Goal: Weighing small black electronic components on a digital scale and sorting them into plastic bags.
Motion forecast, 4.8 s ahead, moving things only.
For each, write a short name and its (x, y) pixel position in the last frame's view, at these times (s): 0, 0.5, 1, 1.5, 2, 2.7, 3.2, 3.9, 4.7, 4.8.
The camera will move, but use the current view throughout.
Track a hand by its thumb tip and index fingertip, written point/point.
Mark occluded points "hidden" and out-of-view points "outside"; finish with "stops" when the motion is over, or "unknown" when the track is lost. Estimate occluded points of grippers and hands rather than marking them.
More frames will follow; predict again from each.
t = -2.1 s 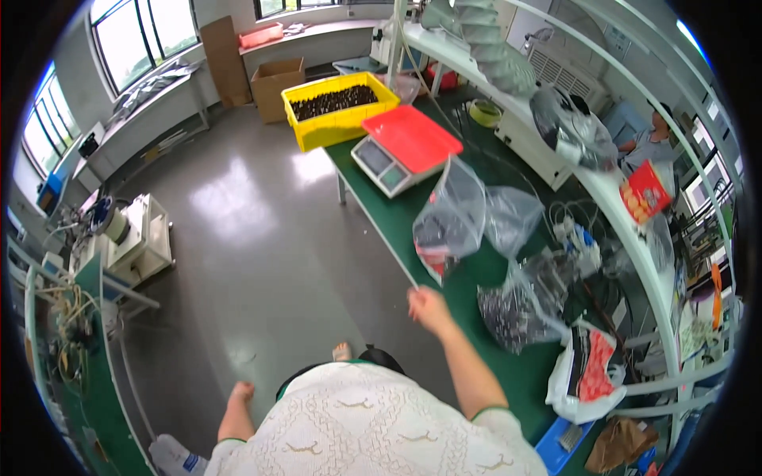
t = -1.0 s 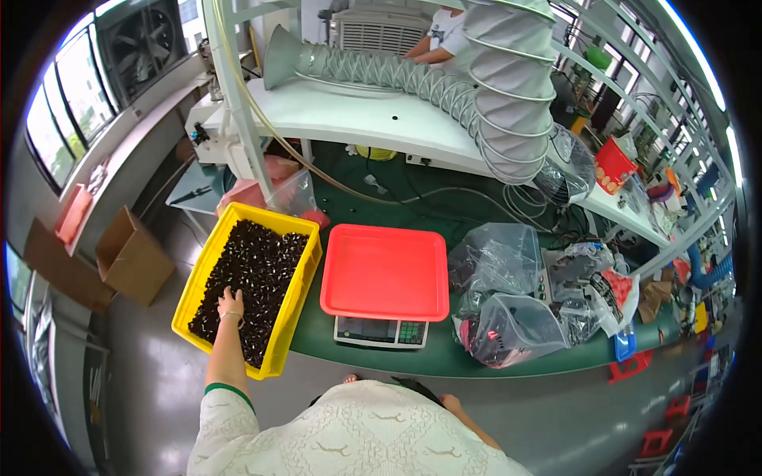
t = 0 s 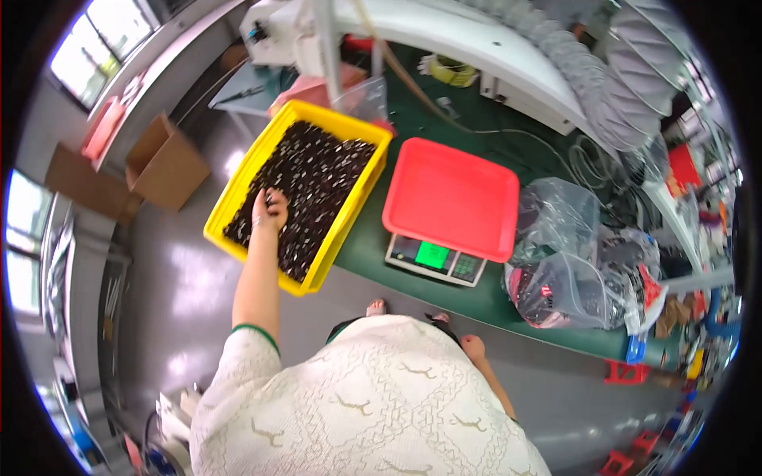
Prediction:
handful of small black components: (270, 202) (271, 204) (250, 222) (383, 218) (590, 266) (555, 283) (562, 286) (564, 272) hidden hidden
left hand: (260, 188)/(266, 190) (250, 196)/(258, 193) (233, 209)/(241, 208) (378, 178)/(384, 187) (603, 253)/(597, 266) (556, 292)/(544, 286) (568, 293)/(555, 294) (581, 268)/(575, 276) (564, 318)/(569, 313) (574, 311)/(578, 306)
right hand: (461, 338)/(461, 340) (484, 345)/(483, 346) (474, 346)/(472, 348) (479, 351)/(476, 353) (474, 361)/(471, 362) (475, 365)/(472, 366) (478, 360)/(473, 362) (477, 362)/(473, 366) (582, 329)/(589, 321) (586, 320)/(592, 312)

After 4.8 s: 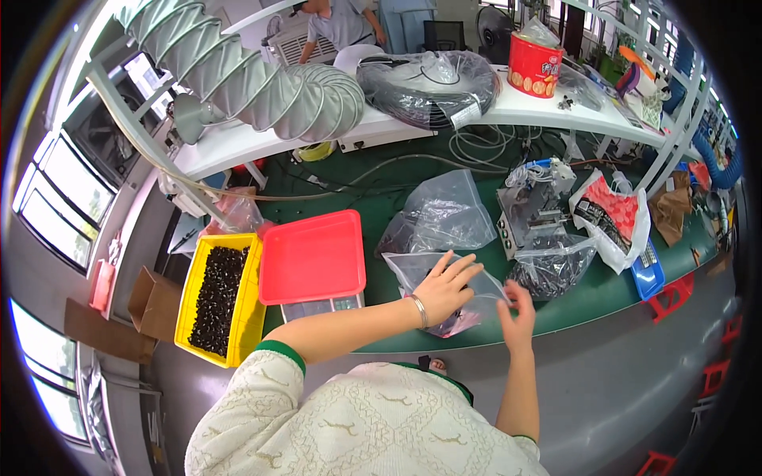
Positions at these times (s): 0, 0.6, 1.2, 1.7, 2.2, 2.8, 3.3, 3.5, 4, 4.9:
clear zip bag with printed logo: (443, 292) (429, 285) (428, 284) (426, 285) (424, 283) (422, 283) stops
left hand: (462, 302)/(467, 294) (485, 300)/(487, 298) (488, 303)/(485, 301) (489, 303)/(485, 300) (484, 307)/(481, 302) (480, 310)/(476, 308) (476, 311)/(475, 307) (475, 311)/(474, 308) stops
right hand: (503, 301)/(508, 288) (499, 306)/(501, 302) (497, 308)/(499, 304) (497, 307)/(500, 304) (493, 310)/(497, 306) (491, 313)/(494, 310) (490, 313)/(492, 310) stops

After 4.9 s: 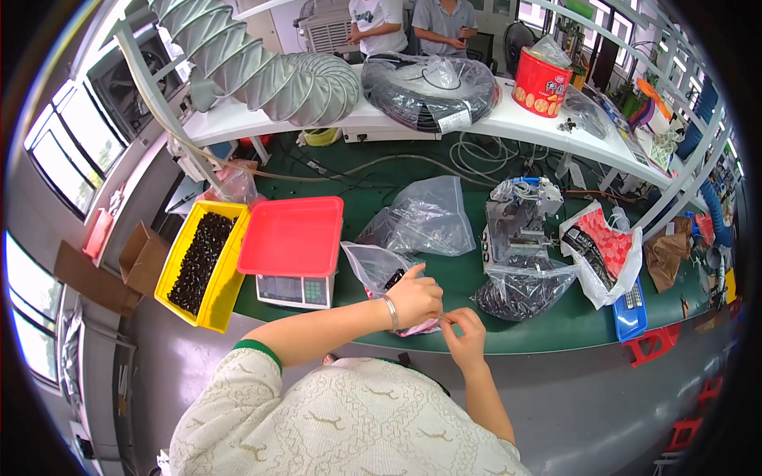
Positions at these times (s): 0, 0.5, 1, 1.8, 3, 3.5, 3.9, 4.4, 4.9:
clear zip bag with printed logo: (385, 278) (386, 279) (385, 279) (400, 301) (385, 283) (379, 287) (393, 284) (387, 290) (395, 294)
left hand: (434, 319)/(432, 318) (435, 318)/(434, 312) (435, 317)/(434, 311) (425, 302)/(421, 297) (422, 302)/(425, 296) (422, 306)/(423, 304) (422, 297)/(421, 293) (416, 297)/(414, 295) (409, 289)/(406, 284)
right hand: (445, 324)/(448, 323) (444, 321)/(446, 320) (444, 319)/(447, 318) (452, 315)/(455, 316) (431, 305)/(434, 304) (434, 311)/(438, 310) (431, 303)/(437, 303) stops

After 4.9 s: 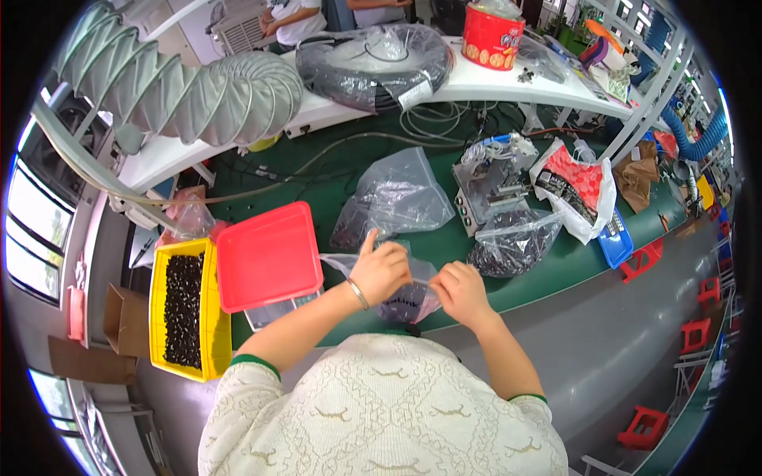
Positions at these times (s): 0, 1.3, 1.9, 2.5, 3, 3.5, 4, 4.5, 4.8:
clear zip bag with printed logo: (394, 289) (423, 276) (411, 280) (419, 282) (421, 280) (429, 272) (453, 254) (449, 268) (449, 268)
left hand: (407, 280)/(402, 276) (370, 258)/(365, 253) (363, 258)/(360, 252) (372, 259)/(369, 252) (376, 258)/(371, 252) (367, 245)/(361, 238) (387, 206)/(388, 195) (359, 342)/(358, 342) (343, 345)/(342, 344)
right hand: (435, 287)/(438, 286) (491, 254)/(494, 253) (409, 260)/(408, 253) (379, 257)/(381, 255) (445, 265)/(449, 262) (512, 257)/(515, 259) (532, 259)/(535, 256) (402, 309)/(397, 306) (384, 213)/(378, 205)

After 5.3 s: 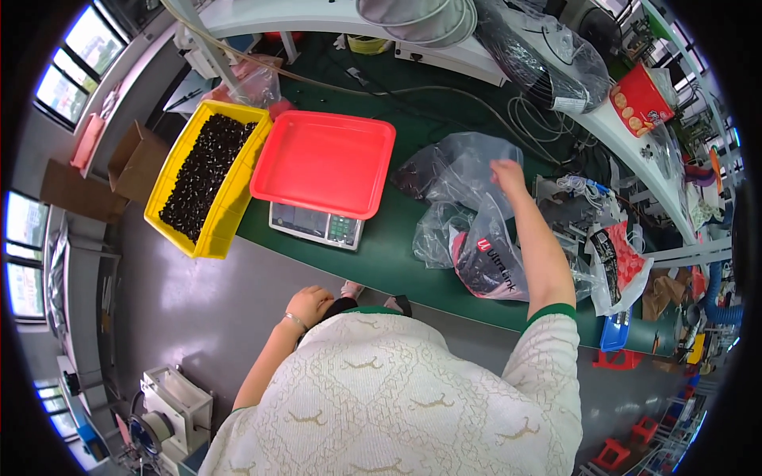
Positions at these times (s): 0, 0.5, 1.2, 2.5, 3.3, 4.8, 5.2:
plain clear zip bag of black parts: (462, 169) (446, 179) (452, 163) (468, 190) stops
left hand: (330, 301)/(329, 299) (387, 212)/(383, 180) (392, 163)/(400, 133) (392, 208)/(401, 158) (267, 185)/(258, 172) (297, 311)/(300, 299) (261, 311)/(263, 306)
right hand: (486, 161)/(488, 168) (386, 221)/(392, 220) (518, 138)/(517, 135) (549, 206)/(567, 187) (397, 197)/(406, 188) (370, 252)/(385, 238) (360, 255)/(385, 242)

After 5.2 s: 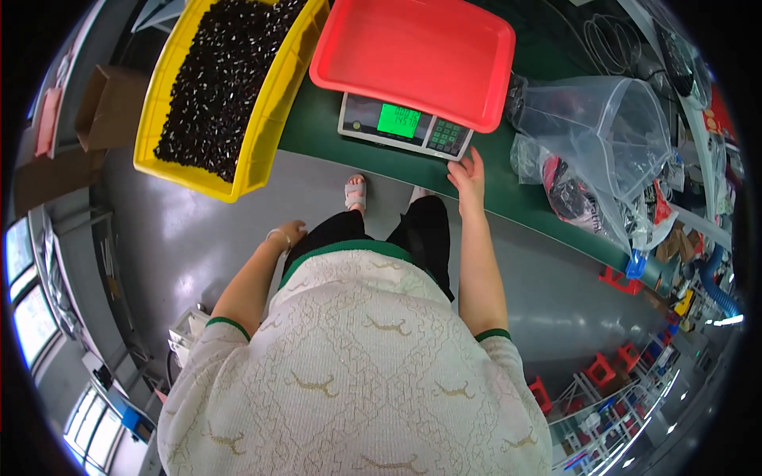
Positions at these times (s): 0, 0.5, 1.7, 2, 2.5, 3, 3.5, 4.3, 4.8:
right hand: (451, 164)/(471, 149) (451, 164)/(469, 148) (452, 155)/(452, 146) (452, 152)/(452, 145) (452, 152)/(457, 143) (445, 151)/(457, 142) (463, 170)/(469, 160) (528, 106)/(527, 104) (549, 104)/(551, 113)

